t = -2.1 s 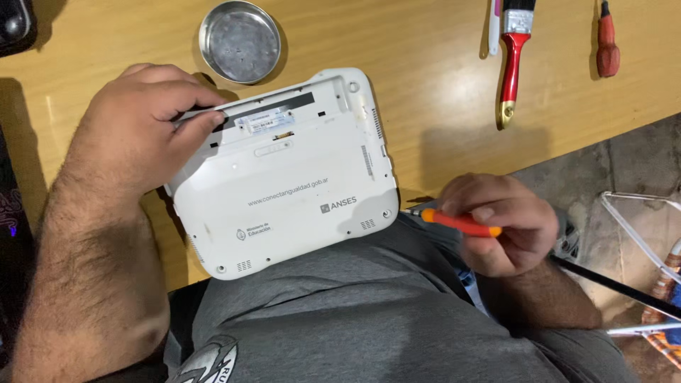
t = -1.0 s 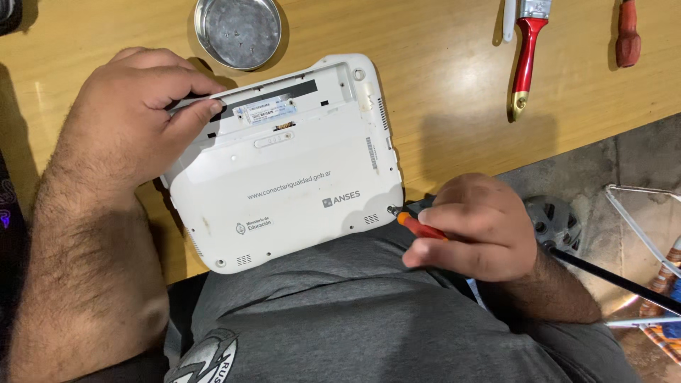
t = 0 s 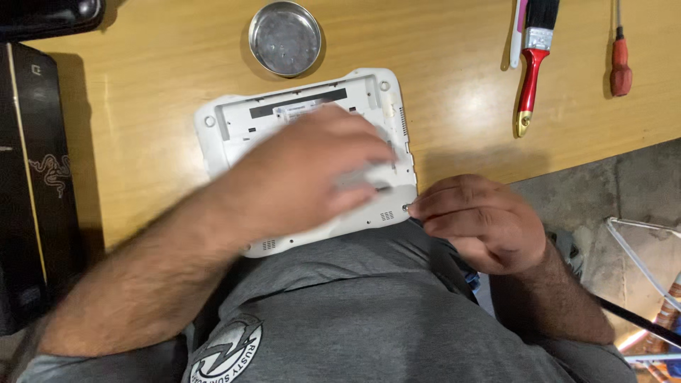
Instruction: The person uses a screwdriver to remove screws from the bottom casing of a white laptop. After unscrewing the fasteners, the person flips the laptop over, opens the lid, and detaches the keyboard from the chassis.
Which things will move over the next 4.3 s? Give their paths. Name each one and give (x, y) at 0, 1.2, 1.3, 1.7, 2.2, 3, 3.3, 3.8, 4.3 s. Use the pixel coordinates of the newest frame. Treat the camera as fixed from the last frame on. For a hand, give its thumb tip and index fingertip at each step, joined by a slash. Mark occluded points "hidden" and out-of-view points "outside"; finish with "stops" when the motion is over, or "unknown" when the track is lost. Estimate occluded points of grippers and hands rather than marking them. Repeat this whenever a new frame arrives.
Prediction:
white laptop: (306, 162) (305, 161) (307, 161) (294, 152) stops
red and orange precision screwdriver: (417, 213) hidden hidden hidden (412, 210) (410, 201) stops
tiny metal screw: (405, 207) hidden hidden hidden hidden hidden (390, 198) stops
left hand: (378, 200)/(398, 168) (410, 211)/(407, 203) (417, 213)/(406, 202) (410, 200)/(403, 196) (390, 215)/(404, 201) (412, 212)/(425, 190) (364, 126)/(371, 121) (368, 138)/(377, 131) (367, 139)/(375, 137)
right hand: (453, 249)/(430, 236) (440, 257)/(428, 246) (439, 249)/(426, 244) (435, 240)/(420, 232) (426, 239)/(417, 231) (423, 227)/(422, 217) (420, 233)/(425, 217) (417, 239)/(426, 214) (417, 233)/(424, 217)

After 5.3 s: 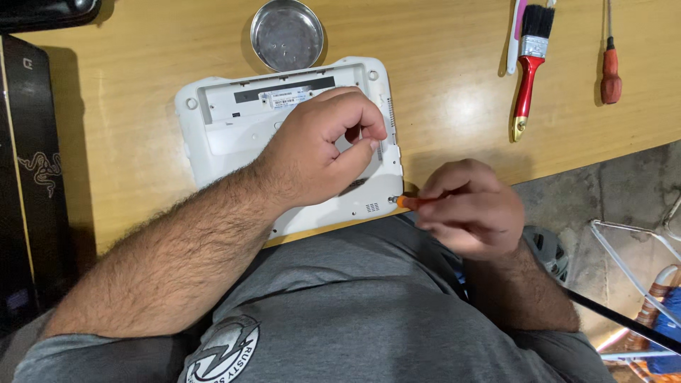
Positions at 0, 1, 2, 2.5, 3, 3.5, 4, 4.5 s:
red and orange precision screwdriver: (419, 203) (420, 200) (415, 202) (418, 204) (417, 200) (439, 196) (403, 162) (391, 131)
tiny metal screw: (390, 199) (391, 199) (391, 199) (392, 200) (391, 199) (392, 199) (350, 166) (341, 139)
left hand: (368, 143)/(378, 143) (388, 173)/(411, 152) (373, 168)/(407, 145) (371, 161)/(402, 147) (340, 132)/(357, 123) (349, 179)/(372, 152) (356, 187)/(364, 162) (347, 163)/(347, 138)
right hand: (421, 226)/(424, 218) (430, 217)/(435, 203) (437, 235)/(420, 215) (407, 235)/(419, 219) (416, 219)/(423, 206) (460, 217)/(481, 201) (434, 183)/(460, 161) (417, 149)/(442, 127)

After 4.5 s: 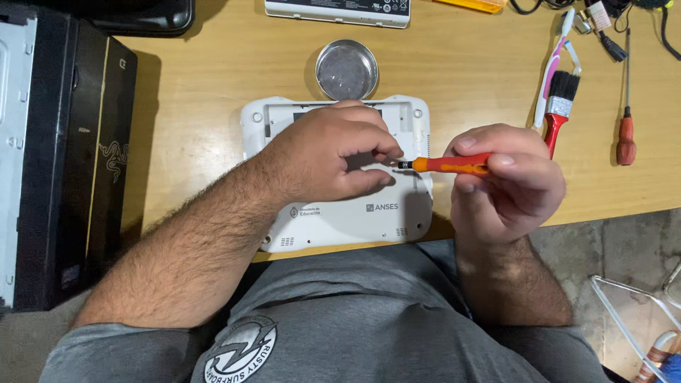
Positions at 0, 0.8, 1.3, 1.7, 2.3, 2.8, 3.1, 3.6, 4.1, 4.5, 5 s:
red and orange precision screwdriver: (449, 164) (438, 145) (427, 158) (430, 153) (459, 129) (512, 125) (512, 124) (512, 134) (498, 170) (420, 235) (408, 240)
left hand: (392, 186)/(396, 165) (345, 122)/(349, 120) (379, 190)/(379, 161) (384, 166)/(376, 165) (334, 81)/(339, 69) (376, 139)/(373, 140) (431, 345)/(421, 359) (424, 341)/(417, 358) (348, 157)/(345, 161) (341, 165)/(345, 169) (340, 158)/(344, 162)
right hand: (471, 182)/(498, 167) (457, 152)/(477, 138) (439, 166)/(455, 154) (446, 165)/(467, 153) (481, 136)/(508, 121) (532, 129)/(561, 112) (536, 131)/(560, 115) (532, 145)/(560, 129) (515, 184)/(533, 165) (424, 254)/(437, 238) (413, 262)/(420, 247)

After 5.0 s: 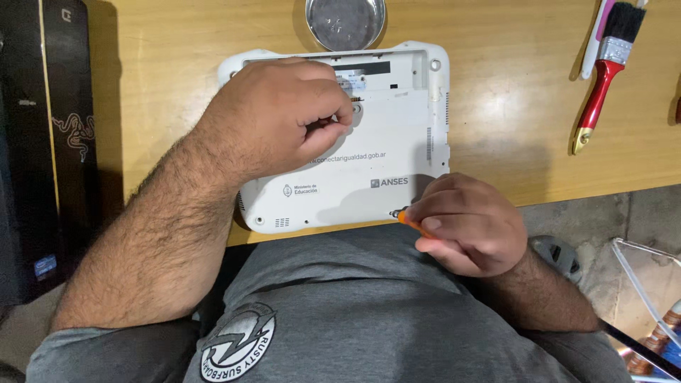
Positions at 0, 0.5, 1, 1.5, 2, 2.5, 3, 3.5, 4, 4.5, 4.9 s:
red and orange precision screwdriver: (417, 223) (408, 231) (400, 231) (413, 232) (412, 229) (412, 230) (410, 233) (405, 225) (415, 229) stops
left hand: (336, 126)/(342, 131) (334, 126)/(342, 132) (333, 125)/(340, 131) (333, 127)/(338, 133) (332, 128)/(337, 133) (332, 126)/(339, 132) (334, 127)/(342, 131) (334, 127)/(341, 131) (361, 197)/(365, 188) (220, 114)/(354, 65) (210, 116)/(367, 187)
right hand: (422, 247)/(431, 233) (421, 278)/(415, 253) (411, 266)/(401, 254) (403, 250)/(414, 264) (422, 279)/(418, 250) (441, 254)/(416, 249) (435, 256)/(420, 255) (440, 254)/(422, 250) (423, 262)/(424, 259) (428, 264)/(424, 260) (423, 261)/(424, 262)

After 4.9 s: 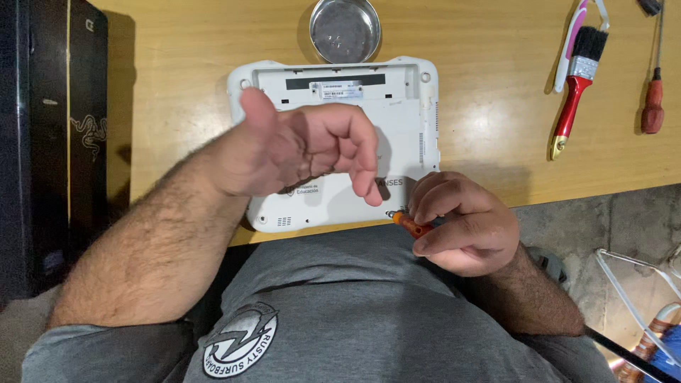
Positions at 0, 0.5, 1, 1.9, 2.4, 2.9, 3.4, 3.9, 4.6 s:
left hand: (242, 102)/(368, 177) (245, 98)/(358, 176) (356, 110)/(320, 112) (366, 129)/(343, 128) (368, 135)/(345, 132) (368, 137)/(346, 134) stops
right hand: (418, 252)/(419, 253) (422, 254)/(421, 249) (406, 265)/(418, 249) (398, 260)/(406, 244) (400, 244)/(411, 249) (412, 240)/(411, 241) (419, 240)/(414, 227) (434, 233)/(414, 226) (406, 248)/(416, 241)

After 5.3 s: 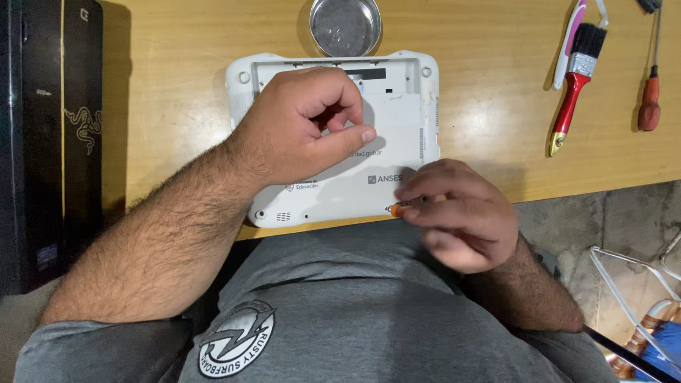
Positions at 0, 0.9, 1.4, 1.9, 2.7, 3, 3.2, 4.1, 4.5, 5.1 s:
red and orange precision screwdriver: (410, 213) (449, 205) (458, 182) (454, 178) (478, 246) (416, 338) (410, 344) (306, 229) (297, 228) (292, 241)
tiny metal screw: (386, 209) (391, 202) (387, 173) (382, 167) hidden hidden hidden hidden hidden hidden
left hand: (373, 135)/(350, 129) (371, 182)/(378, 160) (379, 191)/(384, 174) (378, 168)/(378, 171) (322, 33)/(322, 21) (268, 55)/(270, 53) (271, 74)/(271, 78) (288, 87)/(282, 86) (299, 100)/(294, 96) (299, 101)/(292, 98)
right hand: (426, 237)/(411, 222) (479, 221)/(486, 203) (502, 208)/(528, 193) (496, 204)/(520, 190) (506, 296)/(496, 258) (463, 362)/(432, 342) (438, 357)/(420, 341) (324, 251)/(316, 241) (320, 250)/(305, 242) (304, 264)/(296, 264)

